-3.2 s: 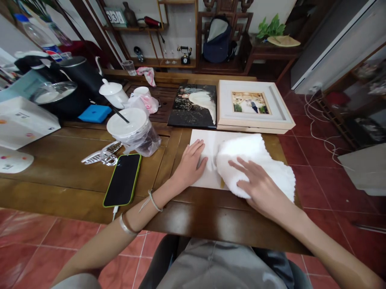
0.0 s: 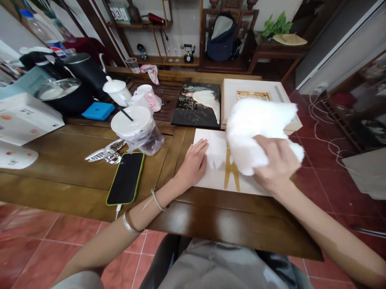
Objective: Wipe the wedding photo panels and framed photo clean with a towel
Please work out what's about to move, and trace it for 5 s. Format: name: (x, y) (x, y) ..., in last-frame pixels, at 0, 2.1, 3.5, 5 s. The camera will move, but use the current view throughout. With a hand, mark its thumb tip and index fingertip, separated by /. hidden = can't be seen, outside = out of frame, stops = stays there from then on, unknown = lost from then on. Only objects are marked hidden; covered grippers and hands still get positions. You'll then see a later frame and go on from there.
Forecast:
white towel: (258, 131) (288, 167) (328, 161) (269, 142)
right hand: (240, 155)/(235, 156) (291, 166)/(287, 168) (339, 160)/(328, 145) (270, 161)/(266, 164)

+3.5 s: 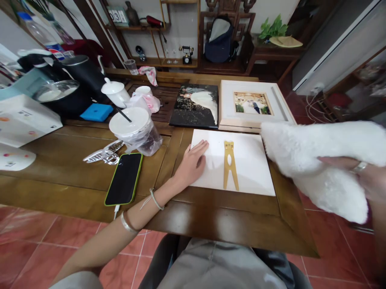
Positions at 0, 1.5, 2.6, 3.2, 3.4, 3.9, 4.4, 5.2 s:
white towel: (320, 159) (265, 141) (292, 150) (252, 153) (255, 175) (298, 169) (245, 154) (286, 166)
right hand: (330, 158)/(320, 143) (265, 160)/(262, 163) (285, 157)/(293, 165) (248, 170)/(237, 168) (254, 207)/(240, 202) (293, 173)/(299, 184) (230, 157)/(222, 151) (274, 161)/(280, 162)

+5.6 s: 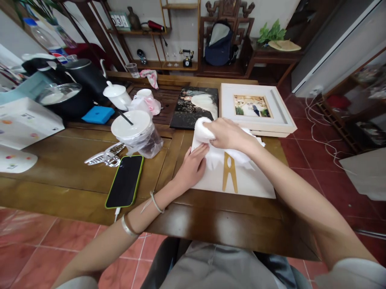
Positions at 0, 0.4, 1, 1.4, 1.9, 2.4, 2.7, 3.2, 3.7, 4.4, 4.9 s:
white towel: (224, 143) (245, 148) (329, 162) (241, 157) (238, 193) (254, 168) (261, 157) (271, 205) (263, 185) (253, 164) (254, 177)
right hand: (215, 139)/(208, 134) (237, 143)/(234, 142) (313, 172)/(328, 178) (222, 172)/(219, 174) (245, 214)/(237, 220) unknown

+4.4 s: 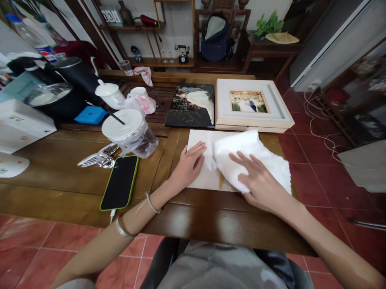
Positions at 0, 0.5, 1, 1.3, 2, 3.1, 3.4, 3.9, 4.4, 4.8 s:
white towel: (250, 161) (250, 174) (239, 156) (241, 191) (234, 168) (218, 146) (251, 148) (269, 148) (256, 148) (265, 202)
right hand: (250, 189)/(240, 186) (250, 189)/(246, 190) (230, 176)/(218, 171) (239, 225)/(226, 222) (218, 198)/(208, 189) (213, 147)/(208, 141) (248, 149)/(247, 148) (273, 167)/(277, 174) (252, 164)/(247, 163) (285, 234)/(272, 236)

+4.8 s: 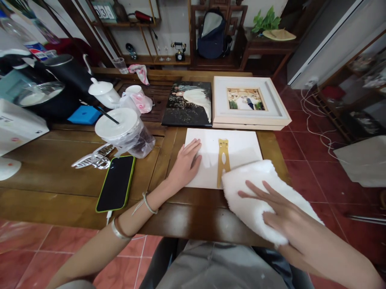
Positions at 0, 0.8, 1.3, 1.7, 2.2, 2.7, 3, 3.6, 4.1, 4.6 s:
white towel: (262, 199) (247, 154) (248, 187) (243, 151) (240, 192) (246, 158) (222, 169) (229, 145) (230, 140) (287, 155)
left hand: (200, 156)/(205, 145) (200, 156)/(205, 145) (200, 156)/(205, 145) (200, 156)/(205, 145) (199, 155)/(204, 145) (194, 154)/(204, 145) (194, 147)/(201, 140) (197, 155)/(204, 145) stops
right hand: (283, 231)/(269, 233) (240, 171)/(234, 172) (252, 206)/(248, 213) (228, 151)/(227, 153) (240, 226)/(224, 222) (235, 164)/(230, 161) (215, 201)/(204, 194) (228, 150)/(235, 147) (231, 141)/(224, 138) (286, 155)/(289, 156)

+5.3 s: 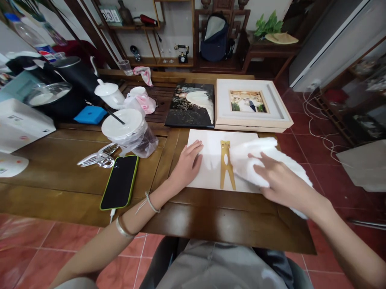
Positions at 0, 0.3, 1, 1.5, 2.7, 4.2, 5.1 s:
white towel: (265, 167) (267, 201) (256, 152) (257, 192) (253, 202) (244, 158) hidden
right hand: (268, 182)/(257, 182) (294, 223)/(268, 218) (244, 163)/(239, 161) (280, 224)/(263, 225) (274, 232)/(247, 230) (247, 165)/(246, 168) unknown

